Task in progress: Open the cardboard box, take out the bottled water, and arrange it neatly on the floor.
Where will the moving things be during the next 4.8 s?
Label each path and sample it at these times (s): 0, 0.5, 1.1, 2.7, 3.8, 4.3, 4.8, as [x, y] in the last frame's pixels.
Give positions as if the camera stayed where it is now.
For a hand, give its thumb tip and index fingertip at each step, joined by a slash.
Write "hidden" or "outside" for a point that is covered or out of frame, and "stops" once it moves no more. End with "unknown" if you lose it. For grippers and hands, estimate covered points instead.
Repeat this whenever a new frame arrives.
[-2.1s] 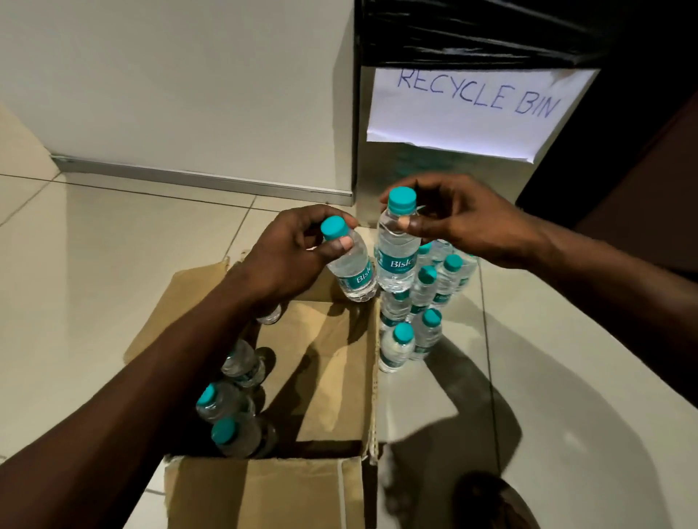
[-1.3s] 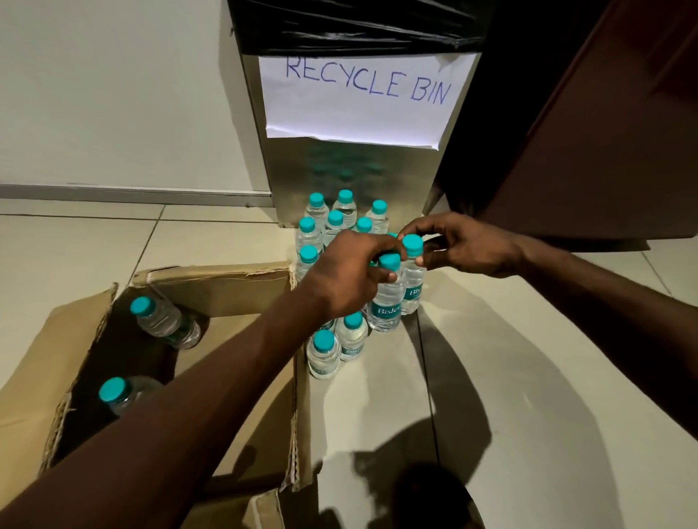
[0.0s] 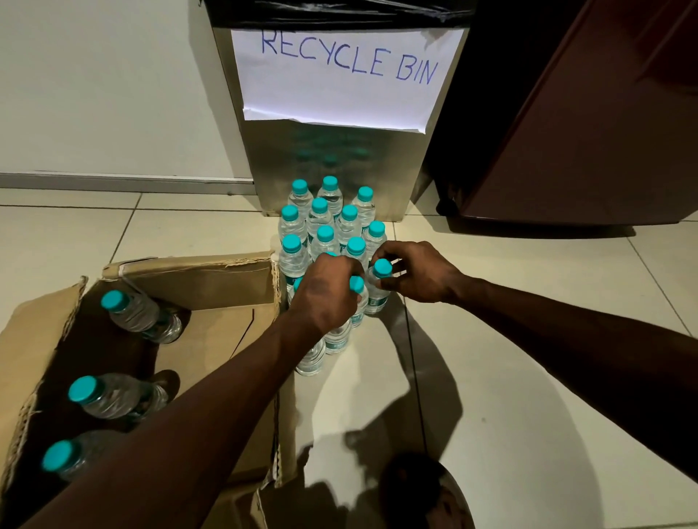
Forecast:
small water bottle with teal cap: [120, 396] [120, 396] [120, 396] [120, 397] [156, 386] [159, 384] [145, 353]
small water bottle with teal cap: [143, 315] [143, 315] [143, 315] [122, 334] [178, 358] [192, 368] [184, 334]
left hand: [354, 293]/[359, 273] [360, 288]/[350, 266] [347, 290]/[335, 270] [86, 385]/[96, 373] [150, 376]/[147, 340] [158, 370]/[143, 336] [149, 332]/[144, 306]
right hand: [377, 282]/[374, 261] [370, 281]/[375, 262] [370, 249]/[375, 242] [141, 331]/[112, 305] [163, 346]/[182, 321] [175, 376]/[186, 345] [153, 298]/[173, 281]

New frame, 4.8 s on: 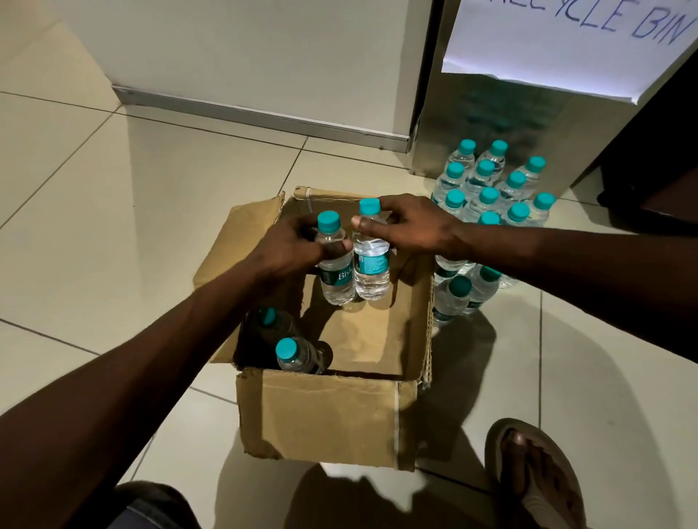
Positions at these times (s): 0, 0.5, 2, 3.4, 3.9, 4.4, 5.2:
small water bottle with teal cap: [335, 260] [375, 237] [532, 314] [507, 314] stops
small water bottle with teal cap: [371, 251] [413, 221] [546, 298] [531, 311] stops
small water bottle with teal cap: [277, 325] [277, 325] [277, 325] hidden hidden [321, 271] [502, 205]
small water bottle with teal cap: [299, 357] [299, 357] [299, 357] [299, 357] [299, 356] [357, 293] [537, 208]
left hand: [349, 241]/[338, 222] [379, 207]/[372, 201] [547, 316]/[526, 282] [282, 298]/[289, 294] [293, 308]/[286, 306] [331, 258]/[328, 230] [520, 138]/[496, 143]
right hand: [360, 214]/[362, 208] [387, 178]/[390, 179] [545, 295]/[542, 272] [355, 332]/[344, 305] [300, 359]/[281, 337] [380, 267]/[364, 241] [574, 141]/[535, 147]

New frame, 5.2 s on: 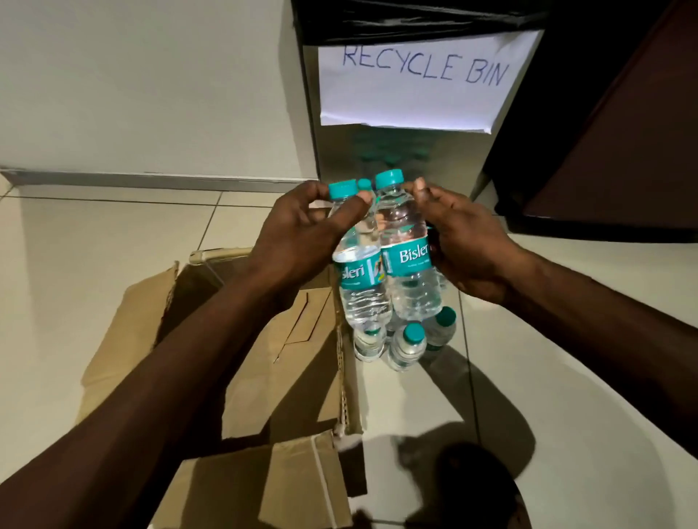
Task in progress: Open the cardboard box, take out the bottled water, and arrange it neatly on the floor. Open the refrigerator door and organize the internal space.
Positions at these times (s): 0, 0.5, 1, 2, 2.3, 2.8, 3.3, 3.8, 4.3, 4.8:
small water bottle with teal cap: [359, 257] [452, 219] [479, 255] [463, 301] [465, 298] [471, 299] [471, 299] hidden hidden hidden
small water bottle with teal cap: [406, 247] [487, 209] [506, 235] [472, 280] [476, 279] [483, 279] [483, 279] hidden hidden hidden
maroon refrigerator door: [627, 136] [627, 136] [627, 136] [627, 136] [627, 136] [627, 136] [627, 136] [627, 136] [627, 136] outside
left hand: [366, 193]/[355, 195] [469, 174]/[453, 180] [499, 225]/[468, 220] [473, 290]/[458, 270] [480, 284]/[463, 264] [482, 243]/[450, 223] outside unknown
right hand: [419, 185]/[395, 191] [483, 170]/[476, 164] [498, 209]/[499, 193] [464, 277]/[468, 260] [480, 285]/[475, 254] [525, 212]/[528, 182] outside unknown

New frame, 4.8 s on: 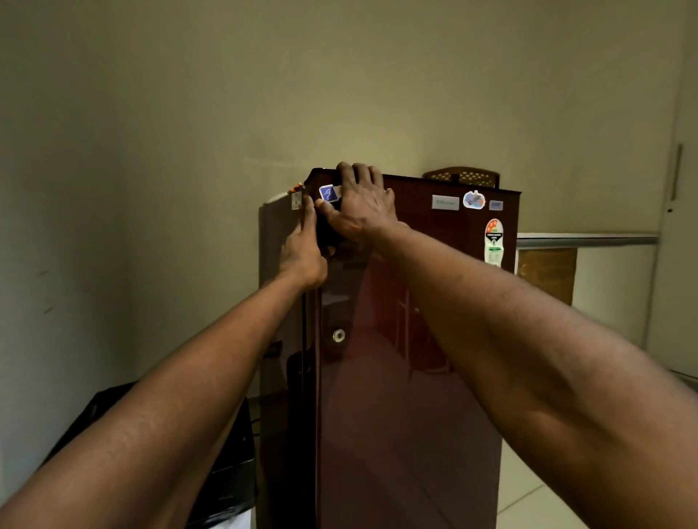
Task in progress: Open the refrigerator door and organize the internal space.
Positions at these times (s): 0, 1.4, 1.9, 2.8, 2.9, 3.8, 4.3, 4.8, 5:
maroon refrigerator door: [412, 365] [578, 485] [685, 458] [639, 382] [627, 378] [598, 367] [572, 376] stops
left hand: [321, 256]/[309, 192] [558, 312]/[650, 200] outside outside outside [662, 332]/[677, 280] [506, 374]/[497, 343] [375, 377]/[360, 358] [358, 382]/[342, 368]
right hand: [318, 200]/[343, 170] [636, 279]/outside outside outside outside [683, 317]/outside [512, 366]/[516, 330] [390, 376]/[393, 355] [370, 368]/[372, 358]

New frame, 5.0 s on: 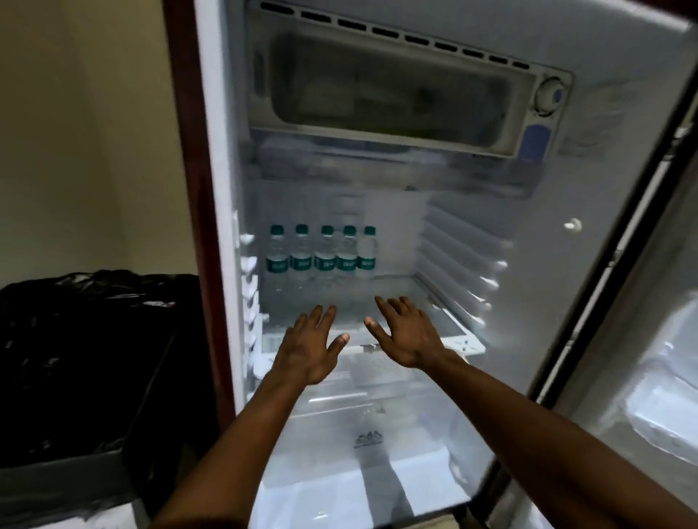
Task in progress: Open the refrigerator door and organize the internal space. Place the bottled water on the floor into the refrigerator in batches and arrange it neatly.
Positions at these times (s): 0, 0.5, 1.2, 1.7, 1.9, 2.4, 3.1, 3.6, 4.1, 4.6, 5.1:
small water bottle with teal cap: [347, 255] [347, 255] [347, 255] [347, 255] [354, 255] [360, 261] [308, 298] [290, 308] stops
small water bottle with teal cap: [368, 255] [368, 255] [368, 255] [368, 255] [368, 257] [373, 260] [349, 284] [335, 300] [317, 303] stops
left hand: [346, 334]/[331, 307] [339, 317]/[312, 315] [348, 287]/[334, 279] [360, 253]/[346, 211] [360, 255]/[345, 217] [364, 265]/[356, 226] [318, 294]/[305, 258] [296, 304]/[286, 269] [299, 311]/[285, 265] [304, 322]/[280, 289] [300, 326]/[279, 298]
right hand: [368, 317]/[378, 299] [345, 322]/[357, 312] [367, 286]/[376, 278] [357, 274]/[368, 249] [361, 273]/[366, 256] [364, 275]/[368, 260] [340, 296]/[346, 279] [328, 314]/[332, 291] [312, 317]/[316, 291] [315, 329]/[324, 290] [314, 332]/[322, 301]

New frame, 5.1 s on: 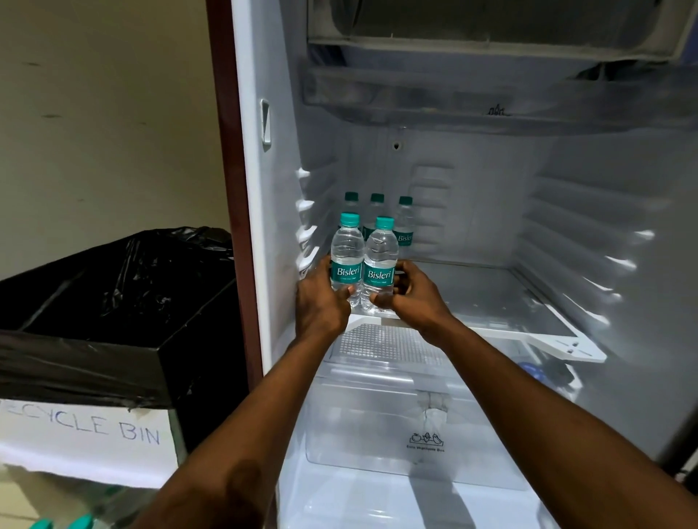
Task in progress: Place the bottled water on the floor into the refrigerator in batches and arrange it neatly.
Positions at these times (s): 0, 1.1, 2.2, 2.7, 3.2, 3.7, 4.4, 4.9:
small water bottle with teal cap: [404, 228] [404, 228] [404, 228] [417, 241] [430, 269] stops
left hand: [354, 287]/[336, 254] [349, 292]/[323, 263] [380, 312]/[363, 314] [375, 305]/[363, 310] [375, 308]/[364, 316] [379, 312]/[364, 315] [377, 308]/[366, 311] [379, 306]/[364, 312]
right hand: [370, 297]/[385, 267] [388, 299]/[394, 270] [392, 244]/[407, 236] [401, 259]/[415, 251] [416, 288]/[434, 273] [461, 249]/[444, 262] [382, 218]/[393, 184] unknown

